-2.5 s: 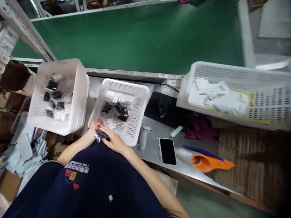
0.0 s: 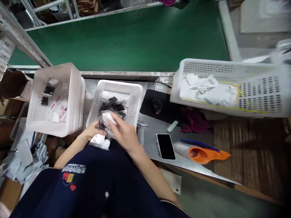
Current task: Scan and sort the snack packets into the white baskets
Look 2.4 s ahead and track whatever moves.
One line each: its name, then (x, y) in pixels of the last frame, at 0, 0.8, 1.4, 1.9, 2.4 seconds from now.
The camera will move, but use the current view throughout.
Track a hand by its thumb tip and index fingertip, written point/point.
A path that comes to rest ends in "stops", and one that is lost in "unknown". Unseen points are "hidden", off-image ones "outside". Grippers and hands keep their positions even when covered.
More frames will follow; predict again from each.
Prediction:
left hand: (108, 135)/(106, 128) (101, 141)/(112, 124) (98, 140)/(113, 128) (101, 131)/(112, 129) (106, 127)/(105, 126)
right hand: (111, 123)/(108, 114) (111, 129)/(115, 131) (112, 135)/(107, 118) (112, 127)/(121, 107) (102, 137)/(94, 130)

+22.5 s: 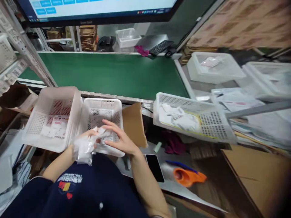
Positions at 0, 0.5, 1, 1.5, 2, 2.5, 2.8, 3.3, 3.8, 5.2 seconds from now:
bunch of clear packets: (85, 147) (84, 145) (81, 153) (83, 147) (91, 137) (98, 131) (101, 134) stops
clear snack packet: hidden hidden (102, 134) (110, 122) hidden hidden hidden hidden hidden hidden
clear packet with white contents: hidden hidden hidden hidden hidden hidden (55, 125) (64, 123) (62, 117) (104, 131)
left hand: (98, 134)/(102, 133) (94, 131)/(100, 126) (95, 134)/(104, 137) (93, 130)/(96, 132) (93, 128)/(96, 128) unknown
right hand: (105, 140)/(104, 127) (103, 127)/(111, 110) (106, 130)/(105, 127) (112, 120)/(114, 119) (101, 134)/(98, 125) (95, 136)/(96, 129) (108, 128)/(119, 118) (109, 137)/(112, 130) (110, 137)/(112, 131) (111, 140)/(112, 134)

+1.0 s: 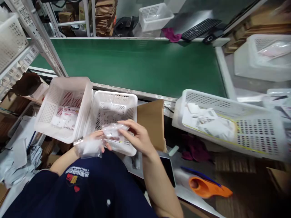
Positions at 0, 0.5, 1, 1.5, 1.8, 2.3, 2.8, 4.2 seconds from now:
bunch of clear packets: (90, 147) (91, 141) (100, 132) (108, 126) (111, 130) stops
clear snack packet: (114, 131) (122, 118) hidden hidden hidden hidden hidden hidden
clear packet with white contents: hidden hidden hidden hidden (64, 117) (72, 115) (71, 109) (115, 127)
left hand: (106, 130)/(115, 134) (103, 125)/(106, 128) (103, 122)/(106, 123) unknown
right hand: (119, 128)/(117, 124) (126, 116)/(128, 115) (112, 130)/(109, 121) (105, 131)/(106, 124) (119, 125)/(133, 114) (119, 133)/(123, 127) (121, 134)/(123, 128) (122, 137)/(123, 131)

